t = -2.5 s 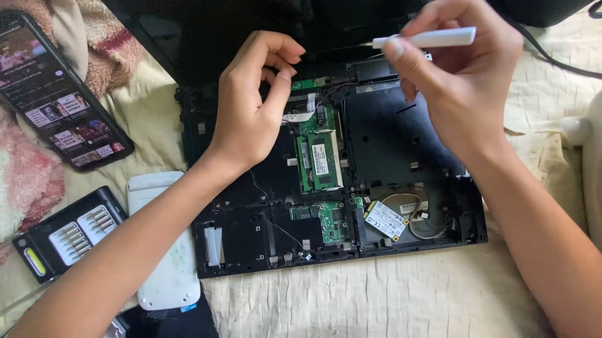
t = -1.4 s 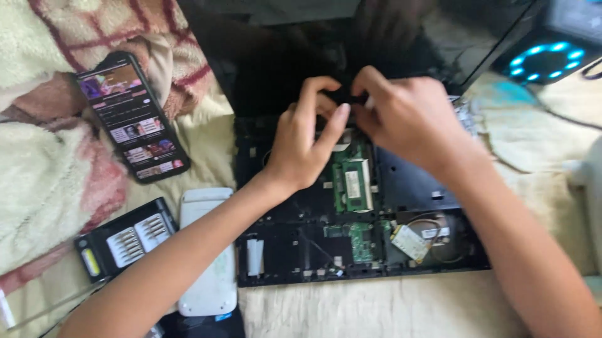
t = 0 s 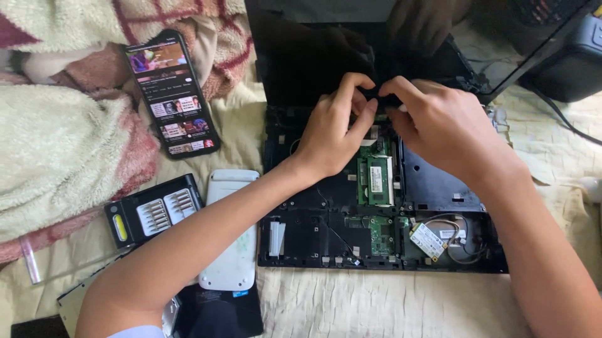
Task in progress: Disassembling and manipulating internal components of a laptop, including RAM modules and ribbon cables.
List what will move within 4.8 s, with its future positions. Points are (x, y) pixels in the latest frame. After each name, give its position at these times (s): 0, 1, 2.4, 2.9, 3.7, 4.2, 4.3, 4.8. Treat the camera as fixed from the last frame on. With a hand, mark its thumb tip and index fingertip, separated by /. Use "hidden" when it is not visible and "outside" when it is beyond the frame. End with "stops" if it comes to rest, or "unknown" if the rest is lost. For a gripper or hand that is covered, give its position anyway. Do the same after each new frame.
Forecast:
white precision screwdriver: (403, 108) hidden hidden hidden (417, 104) (415, 99) (415, 96) (393, 106)
left hand: (376, 104)/(374, 90) (376, 107)/(374, 91) (375, 108)/(374, 91) (373, 106)/(374, 90) (369, 108)/(373, 89) (350, 101)/(362, 78) (346, 100)/(355, 80) (332, 97)/(346, 74)
right hand: (397, 111)/(387, 94) (401, 103)/(389, 91) (396, 114)/(389, 95) (394, 109)/(392, 94) (394, 103)/(391, 85) (401, 104)/(393, 84) (402, 100)/(395, 76) (382, 116)/(376, 89)

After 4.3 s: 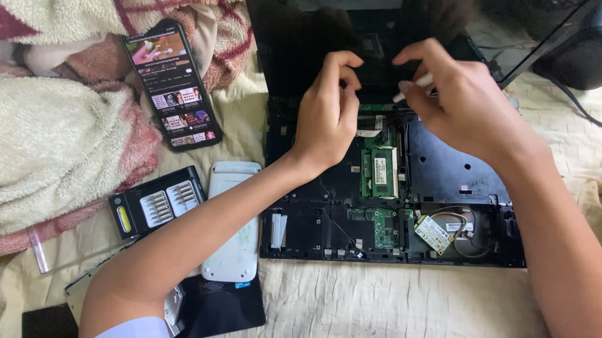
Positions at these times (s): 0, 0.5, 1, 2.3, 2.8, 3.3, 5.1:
white precision screwdriver: (420, 84) (397, 95) (383, 100) (388, 96) (375, 100) (363, 104) hidden
left hand: (347, 89)/(357, 67) (334, 87)/(347, 62) (337, 90)/(346, 60) (337, 80)/(346, 59) (353, 71)/(348, 83) (324, 149)/(306, 108) unknown
right hand: (406, 88)/(399, 63) (385, 105)/(379, 77) (370, 104)/(366, 85) (373, 101)/(373, 83) (363, 97)/(374, 97) (361, 94)/(361, 82) (365, 97)/(361, 80)

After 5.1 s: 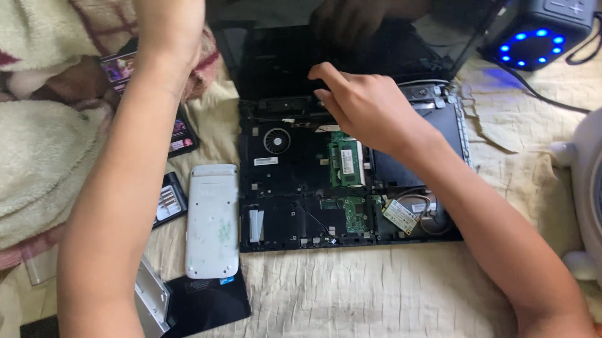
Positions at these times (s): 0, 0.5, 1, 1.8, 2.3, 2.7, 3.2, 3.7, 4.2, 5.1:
right hand: (321, 93)/(316, 79) (357, 66)/(353, 57) (308, 102)/(302, 91) (310, 101)/(298, 89) (299, 104)/(311, 92) (302, 113)/(309, 102) (306, 115)/(305, 101) (305, 113)/(311, 102) (313, 111)/(304, 94) (313, 114)/(304, 91)

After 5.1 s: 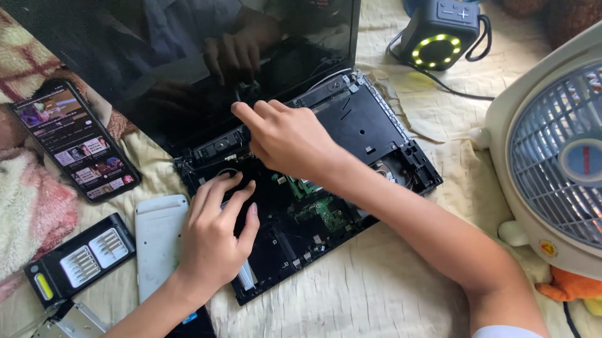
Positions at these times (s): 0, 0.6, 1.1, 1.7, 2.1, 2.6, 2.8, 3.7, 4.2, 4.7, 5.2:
white precision screwdriver: hidden (266, 258) (289, 297) (273, 174) (273, 168) (271, 169) (272, 175) (265, 182) (268, 177) stops
left hand: (252, 205)/(253, 185) (243, 211)/(252, 204) (294, 287)/(306, 265) (288, 177)/(288, 148) (284, 166)/(287, 163) (276, 165)/(277, 167) (283, 171)/(280, 173) (278, 178)/(276, 164) (268, 170)/(276, 173) (273, 174)/(276, 161) (276, 176)/(280, 170)
right hand: (253, 133)/(239, 112) (266, 296)/(266, 285) (294, 304)/(295, 305) (376, 207)/(378, 185) (378, 204)/(379, 185) (376, 204)/(375, 187) stops

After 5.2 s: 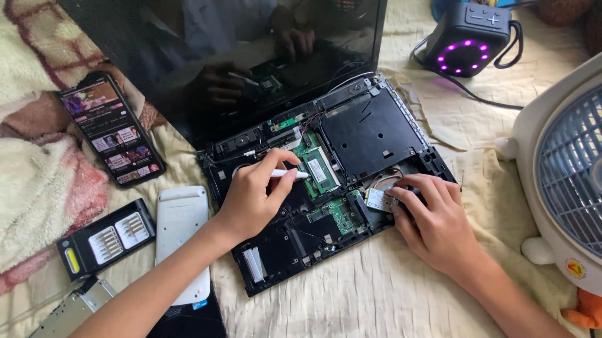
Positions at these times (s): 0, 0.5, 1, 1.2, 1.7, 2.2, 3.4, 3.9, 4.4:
white precision screwdriver: (285, 174) (282, 178) (287, 174) (290, 169) (290, 176) (288, 173) (294, 142) (293, 139) (307, 151)
left hand: (294, 174)/(298, 168) (293, 175)/(297, 166) (292, 171)/(295, 172) (290, 174)/(302, 153) (292, 172)/(301, 158) (293, 173)/(301, 159) (295, 143)/(296, 145) (296, 135)/(298, 141) (303, 149)/(304, 153)
right hand: (395, 205)/(389, 193) (396, 205)/(389, 193) (395, 206)/(389, 192) (394, 205)/(388, 192) (394, 205)/(390, 193) (394, 205)/(389, 192) (395, 206)/(391, 193) (396, 205)/(391, 192) (388, 194)/(388, 176)

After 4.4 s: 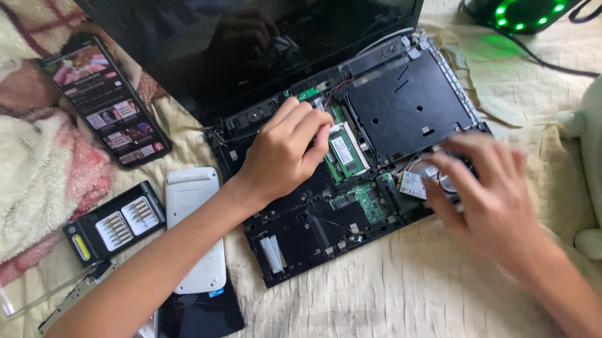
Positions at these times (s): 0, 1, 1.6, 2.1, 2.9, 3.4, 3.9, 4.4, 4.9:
left hand: (328, 127)/(328, 131) (318, 126)/(327, 120) (321, 127)/(327, 117) (324, 124)/(325, 120) (333, 127)/(329, 125) (326, 130)/(332, 125) (323, 126)/(329, 120) (332, 129)/(334, 122) (319, 125)/(328, 116)
right hand: (423, 178)/(426, 158) (428, 112)/(421, 88) stops

